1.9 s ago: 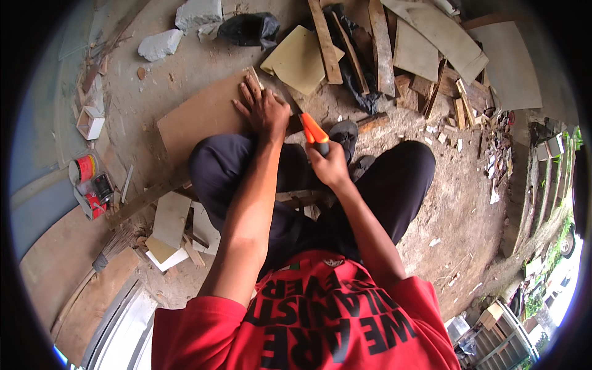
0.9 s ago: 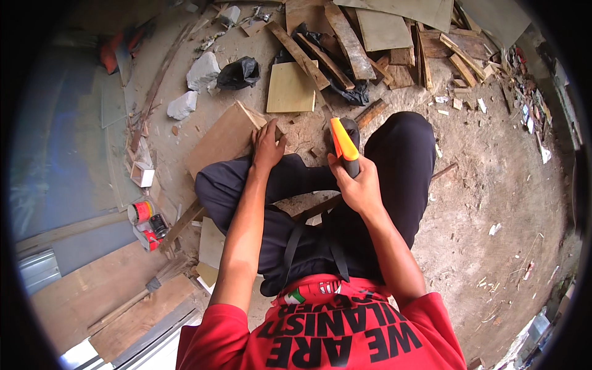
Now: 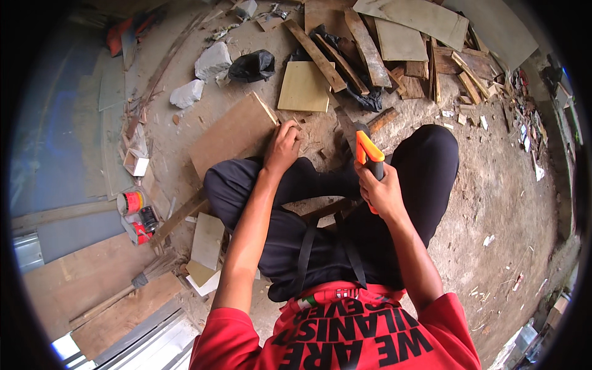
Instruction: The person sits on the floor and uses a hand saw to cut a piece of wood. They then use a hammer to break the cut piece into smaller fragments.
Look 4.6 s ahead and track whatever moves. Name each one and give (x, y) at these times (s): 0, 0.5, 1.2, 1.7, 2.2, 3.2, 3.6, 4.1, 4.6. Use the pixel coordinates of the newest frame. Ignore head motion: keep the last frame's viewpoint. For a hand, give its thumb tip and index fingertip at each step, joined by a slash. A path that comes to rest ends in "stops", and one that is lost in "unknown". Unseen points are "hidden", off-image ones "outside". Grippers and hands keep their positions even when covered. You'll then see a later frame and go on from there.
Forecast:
hand saw with orange handle: (357, 135) (354, 136) (348, 135) (350, 133) (349, 120) (358, 110) stops
long dark wooden slat: (187, 209) (187, 209) (187, 209) (187, 209) (187, 209) (187, 209) (243, 155) (270, 122) (276, 76)
left hand: (298, 138)/(297, 135) (291, 136)/(288, 130) (291, 129)/(286, 123) (296, 120)/(290, 115) (290, 140)/(280, 122) (285, 126)/(278, 117) (267, 145)/(255, 131) (277, 130)/(270, 112) (302, 123)/(304, 109)
right hand: (355, 164)/(361, 178) (354, 166)/(360, 180) (347, 168)/(351, 180) (347, 168)/(352, 180) (340, 158)/(352, 154) (332, 126)/(338, 120) (286, 113)/(290, 119) (303, 96)/(305, 102) (338, 124)/(335, 125)

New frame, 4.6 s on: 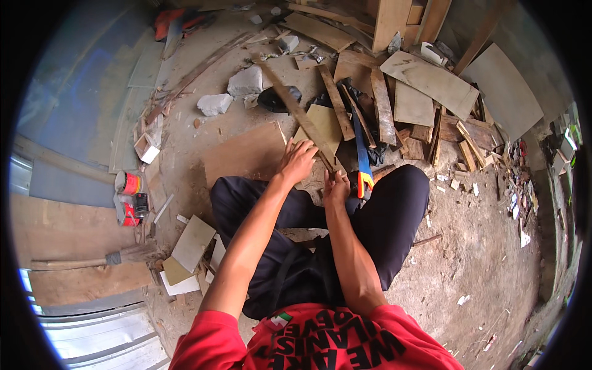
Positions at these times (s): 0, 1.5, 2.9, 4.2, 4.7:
long dark wooden slat: (296, 111) (308, 114) stops
brown plywood stool: (245, 155) (239, 167) (252, 155) stops
off-white rectangular panel: (192, 243) hidden (184, 238) (212, 165) (212, 168)
white-painted wooden batten: hidden hidden (203, 271) (146, 178) (183, 135)
left hand: (306, 159)/(311, 146) (229, 132)/(218, 135) (186, 261)/(191, 263) (151, 192)/(161, 193) (173, 161)/(167, 155)
right hand: (337, 167)/(334, 167) (272, 149)/(272, 158) (209, 225)/(215, 220) (251, 165)/(253, 162) (235, 212)/(237, 215)

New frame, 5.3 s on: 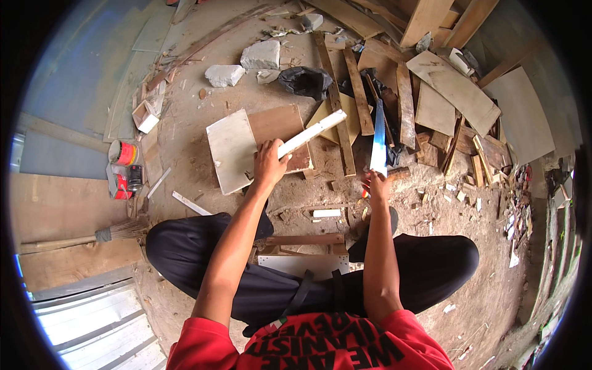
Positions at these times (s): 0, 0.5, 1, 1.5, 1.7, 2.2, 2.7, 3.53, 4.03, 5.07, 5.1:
white-painted wooden batten: (296, 142) (329, 155) (304, 152) (299, 153) (293, 154) (278, 151) (271, 159) stops
white panel with screw holes: (234, 245) (234, 245) (234, 245) (234, 245) (234, 245) (234, 245) (234, 245) (234, 245) (241, 251) (256, 257) (255, 258)
left hand: (289, 156)/(282, 147) (312, 163)/(312, 148) (290, 164)/(285, 150) (309, 153)/(306, 142) (302, 155)/(299, 143) (287, 149)/(279, 138) (243, 130)/(238, 128) (219, 233)/(213, 231) (236, 241)/(226, 241) (231, 248)/(237, 254) (233, 247)/(239, 253)
right hand: (371, 169)/(368, 171) (377, 162)/(366, 156) (348, 141)/(344, 141) (361, 152)/(356, 153) (371, 171)/(372, 173) (351, 170)/(354, 171) (301, 115)/(298, 129) (190, 207)/(197, 206) (201, 211)/(210, 212) (206, 205)/(211, 206) (207, 203)/(212, 204)

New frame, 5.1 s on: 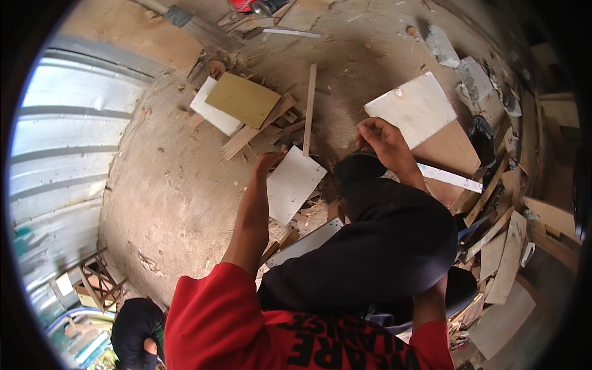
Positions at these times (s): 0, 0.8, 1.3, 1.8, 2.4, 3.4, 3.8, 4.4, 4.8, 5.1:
white-painted wooden batten: (442, 176) (442, 176) (442, 176) (442, 176) (425, 161) (424, 167) stops
claw hammer with wooden handle: hidden (270, 128) (360, 43) (466, 197) (464, 227) (474, 218) (466, 215) (481, 220) (474, 216) (475, 219)
left hand: (284, 153)/(280, 162) (265, 136)/(257, 137) (385, 20)/outside (476, 196)/(477, 178) (439, 170)/(448, 159) (448, 181)/(452, 169) stops
right hand: (361, 128)/(358, 131) (466, 152)/(456, 148) (501, 201)/(495, 196) (453, 212)/(460, 198) (456, 231)/(452, 233) (460, 223)/(462, 225) (453, 220)/(454, 223) (468, 223)/(466, 227) (461, 220)/(460, 224) (462, 222)/(462, 225)

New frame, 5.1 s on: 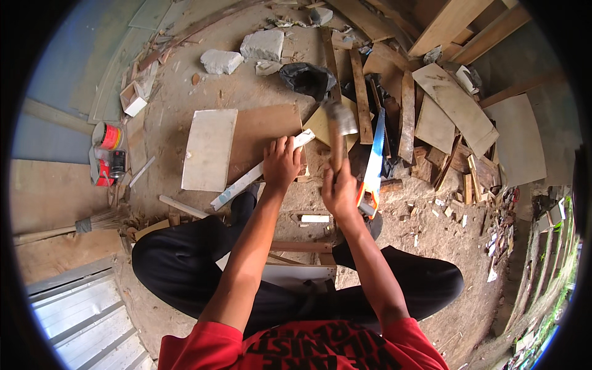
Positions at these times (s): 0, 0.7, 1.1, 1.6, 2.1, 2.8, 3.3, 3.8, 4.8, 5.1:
claw hammer with wooden handle: (337, 150) (337, 147) (327, 150) (347, 140) (330, 147) (321, 154) (333, 149) (321, 155) (321, 154) (315, 153)
right hand: (325, 169)/(333, 169) (325, 165)/(327, 166) (320, 169)/(324, 170) (333, 156)/(328, 165) (321, 160)/(324, 173) (316, 164)/(321, 177) (327, 160)/(326, 177) (316, 161)/(318, 179) (317, 164)/(320, 180) (314, 164)/(316, 176)

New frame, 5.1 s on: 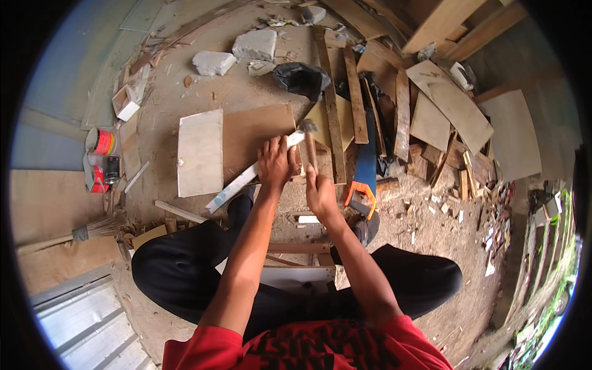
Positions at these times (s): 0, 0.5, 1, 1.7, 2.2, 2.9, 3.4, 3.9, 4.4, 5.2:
white-painted wooden batten: (254, 171) (255, 172) (256, 174) (256, 173) (255, 172) (265, 133) (281, 127) (275, 109) (312, 104) (351, 87)
claw hammer with wooden handle: (312, 157) (320, 154) (316, 158) (316, 154) (317, 151) (328, 177) (334, 193) (362, 181) (385, 188) (435, 123)
left hand: (293, 150)/(286, 140) (290, 151)/(283, 140) (295, 150)/(286, 138) (292, 151)/(284, 140) (291, 150)/(282, 139) (292, 111)/(290, 125) (310, 125)/(304, 127) (274, 124)/(258, 102) (277, 120)/(255, 102) (345, 89)/(317, 112)
right hand: (311, 169)/(313, 180) (317, 168)/(313, 178) (316, 171)/(317, 179) (316, 168)/(320, 177) (317, 164)/(320, 175) (336, 185)/(321, 200) (345, 208)/(324, 217) (371, 205)/(348, 208) (396, 208)/(372, 218) (430, 124)/(413, 136)

